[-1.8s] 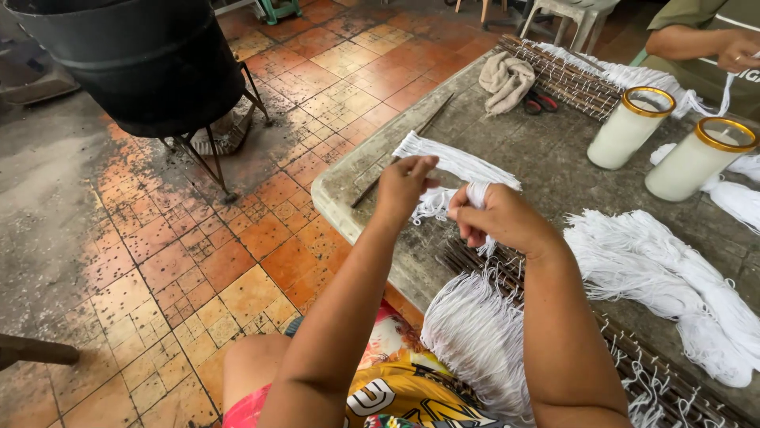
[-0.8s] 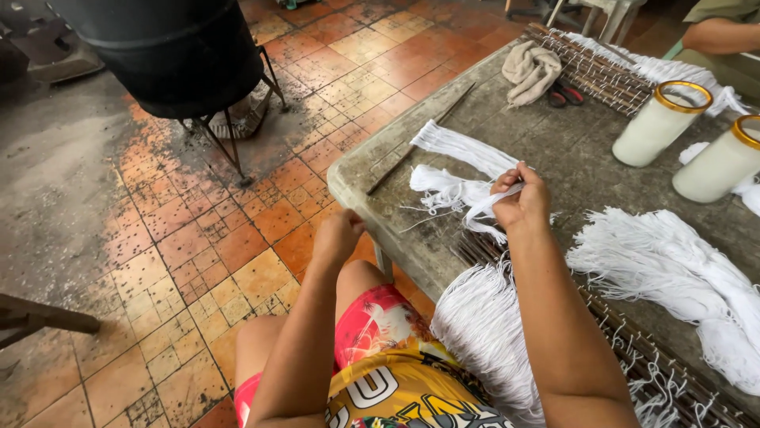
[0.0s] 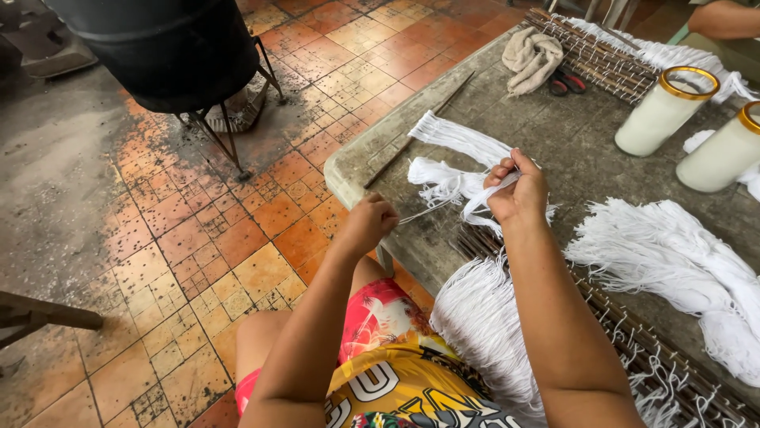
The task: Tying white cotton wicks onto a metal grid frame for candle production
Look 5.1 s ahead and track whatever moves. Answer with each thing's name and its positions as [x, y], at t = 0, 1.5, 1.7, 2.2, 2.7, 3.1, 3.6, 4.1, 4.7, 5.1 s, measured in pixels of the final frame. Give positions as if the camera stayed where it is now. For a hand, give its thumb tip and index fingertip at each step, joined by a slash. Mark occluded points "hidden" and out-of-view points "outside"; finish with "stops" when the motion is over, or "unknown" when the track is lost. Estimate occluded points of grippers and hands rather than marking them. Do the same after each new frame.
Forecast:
small bunch of looped white wicks: [482, 197] [461, 178] [435, 221] [452, 184] [463, 184] [451, 199] [482, 196] [527, 195] [438, 196] [466, 199]
single white cotton wick: [427, 210] [413, 213] [418, 254] [413, 211] [418, 194] [426, 188] [474, 166] hidden hidden hidden
single white cotton wick: hidden hidden hidden hidden hidden hidden hidden hidden [403, 186] [412, 209]
left hand: [397, 223]/[394, 218] [412, 190]/[409, 189] [429, 210]/[429, 201] [401, 187]/[400, 193] [410, 192]/[408, 189] [426, 193]/[421, 189] [426, 189]/[424, 186] [418, 173]/[405, 175] [401, 156]/[396, 158] [372, 186]/[364, 165]
right hand: [513, 148]/[515, 158] [422, 181]/[426, 156] [412, 199]/[409, 207] [414, 190]/[415, 190] [423, 189]/[422, 185] [455, 170]/[450, 183] [542, 127]/[531, 108] [582, 125]/[593, 91] [410, 206]/[403, 187] [438, 206]/[434, 198]

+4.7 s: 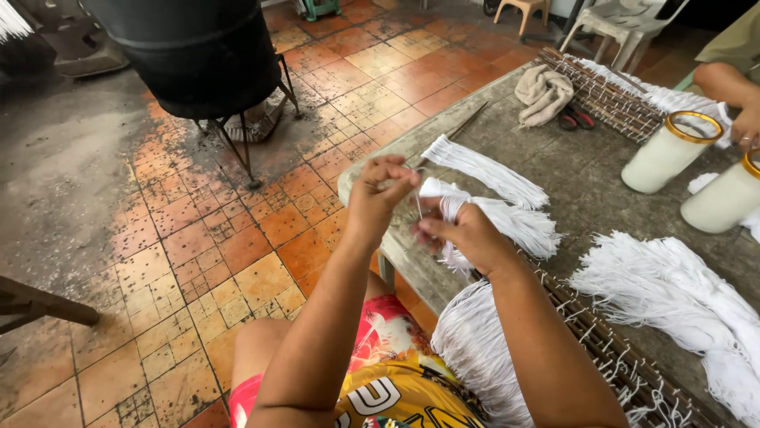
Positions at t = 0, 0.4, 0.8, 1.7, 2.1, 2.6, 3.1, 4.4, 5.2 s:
small bunch of looped white wicks: [451, 216] [478, 222] [495, 238] [520, 237] [513, 220] [508, 222] [522, 219] [463, 213] [454, 211]
single white cotton wick: [418, 204] [424, 227] [453, 214] [459, 237] [451, 221] [461, 240] [451, 232] [400, 247] [415, 209]
left hand: [419, 176]/[413, 178] [386, 202]/[380, 181] [438, 220]/[438, 222] [428, 238]/[423, 234] [405, 235]/[400, 232] [434, 251]/[429, 248] [411, 243]/[407, 236] [418, 215]/[416, 214] [408, 210]/[408, 210]
right hand: [423, 224]/[418, 205] [450, 226]/[446, 219] [480, 206]/[474, 195] [521, 188]/[523, 177] [546, 170]/[550, 161] [533, 171]/[533, 162] [541, 165]/[547, 150] [423, 211]/[428, 187] [421, 213]/[419, 214]

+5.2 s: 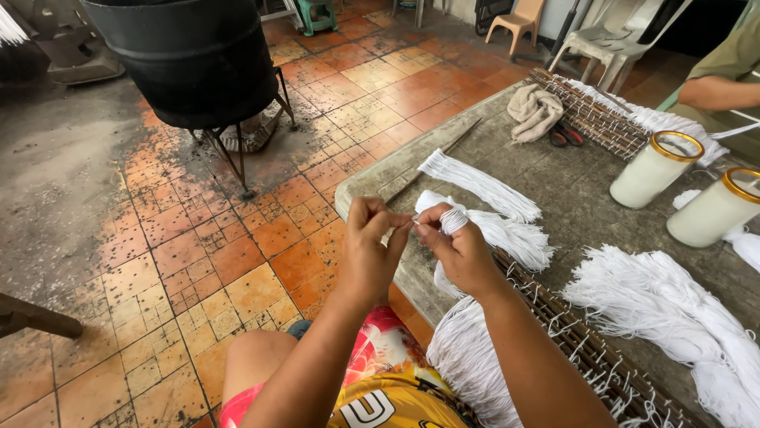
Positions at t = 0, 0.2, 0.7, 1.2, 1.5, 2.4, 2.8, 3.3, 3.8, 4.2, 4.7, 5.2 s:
small bunch of looped white wicks: [452, 224] [454, 222] [468, 224] [439, 251] [552, 236] [590, 226] [557, 233] [439, 233] [501, 248] [516, 255] [516, 255] [503, 234]
single white cotton wick: [414, 221] [411, 230] [422, 221] [415, 225] [554, 220] hidden hidden hidden hidden hidden hidden hidden
single white cotton wick: hidden hidden hidden hidden hidden hidden [372, 200] [409, 211] [444, 227] [432, 232] [431, 236] [418, 211]
left hand: [407, 222]/[407, 222] [417, 232]/[415, 233] [425, 225]/[422, 223] [430, 221]/[429, 218] [419, 229]/[420, 232] [434, 228]/[424, 226] [298, 182]/[306, 185] [409, 209]/[410, 212] [395, 248]/[394, 241] [374, 244]/[374, 240] [397, 239]/[390, 238] [353, 233]/[348, 232]
right hand: [420, 225]/[418, 226] [424, 221]/[422, 223] [429, 221]/[429, 221] [436, 245]/[429, 243] [635, 187]/[651, 159] [637, 190]/[662, 162] [637, 190]/[662, 162] [409, 240]/[405, 226] [493, 206]/[490, 209] [513, 217]/[511, 218] [508, 204]/[506, 217] [510, 182]/[510, 181]

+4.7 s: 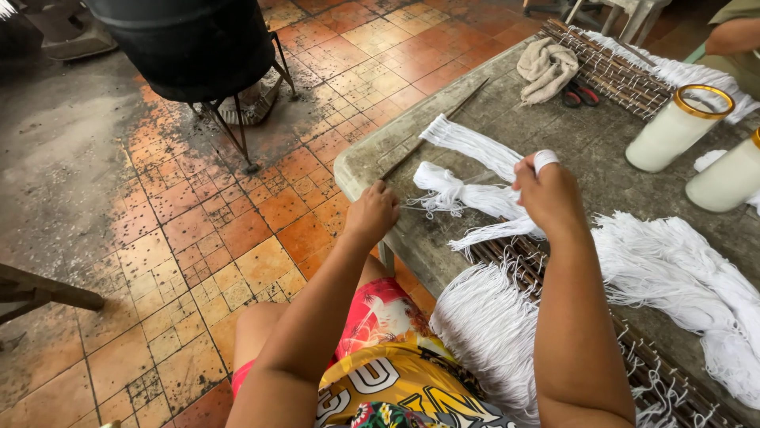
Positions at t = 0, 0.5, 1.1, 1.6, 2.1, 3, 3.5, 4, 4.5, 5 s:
small bunch of looped white wicks: [522, 222] [508, 200] [463, 199] [435, 232] [469, 198] [456, 220] [540, 208] [535, 201] [448, 209] [448, 207]
single white cotton wick: [433, 204] [419, 179] [406, 210] [421, 202] [427, 198] [443, 190] [504, 180] hidden hidden hidden
single white cotton wick: hidden hidden hidden hidden hidden hidden hidden [416, 195] [372, 158] [399, 190]
left hand: [399, 209]/[392, 207] [353, 203]/[348, 203] [430, 189]/[427, 184] [436, 201]/[435, 193] [424, 193]/[421, 192] [447, 196]/[443, 190] [418, 189]/[418, 190] [405, 191]/[403, 198] [298, 137]/[302, 142] [387, 184]/[385, 180]
right hand: [514, 168]/[512, 183] [517, 144]/[517, 143] [430, 182]/[430, 178] [426, 196]/[414, 188] [440, 185]/[436, 186] [474, 174]/[467, 193] [634, 138]/[665, 103] [596, 139]/[608, 106] [481, 158]/[480, 159] [425, 190]/[425, 182]

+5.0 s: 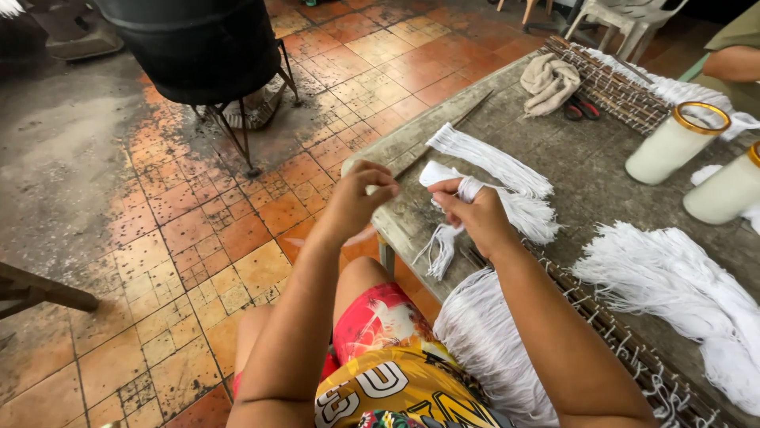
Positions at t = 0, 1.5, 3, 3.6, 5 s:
small bunch of looped white wicks: [457, 214] [480, 220] [495, 214] [470, 204] [462, 203]
single white cotton wick: [410, 196] [431, 208] [406, 180] [423, 231] [425, 206]
left hand: [398, 189]/[397, 186] [399, 225]/[394, 228] [330, 193]/[328, 196] [388, 194]/[402, 184] [419, 209]/[417, 209]
right hand: [435, 197]/[435, 189] [511, 180]/[514, 187] [495, 171]/[508, 155] [426, 208]/[432, 176] [431, 204]/[430, 204]

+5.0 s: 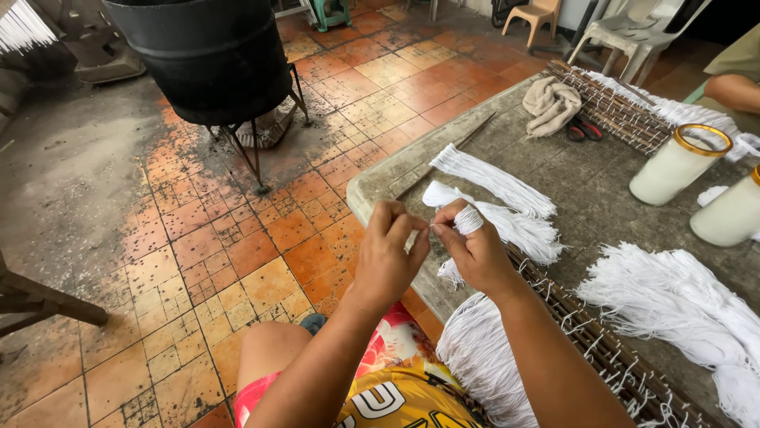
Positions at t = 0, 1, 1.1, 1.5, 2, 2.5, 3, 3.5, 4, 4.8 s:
small bunch of looped white wicks: [465, 224] [444, 252] [452, 248] [601, 232] [568, 227] [478, 235] [465, 237] [459, 240] [479, 230] [484, 228]
single white cotton wick: hidden hidden hidden hidden hidden hidden [184, 234] [434, 224] [441, 201] [442, 210]
left hand: [423, 229]/[422, 229] [441, 221]/[441, 215] [442, 218]/[443, 216] [422, 217]/[424, 222] [435, 224]/[444, 225] [445, 227]/[441, 224] [226, 185]/[227, 193] [419, 208]/[420, 211] [387, 206]/[385, 209] [386, 220]/[392, 219]
right hand: [435, 224]/[434, 224] [434, 269]/[438, 273] [452, 241]/[448, 228] [704, 197]/[755, 179] [641, 191]/[679, 162] [503, 199]/[491, 206] [471, 196]/[479, 197] [446, 215]/[441, 217] [511, 193]/[502, 194] [530, 199]/[523, 204]

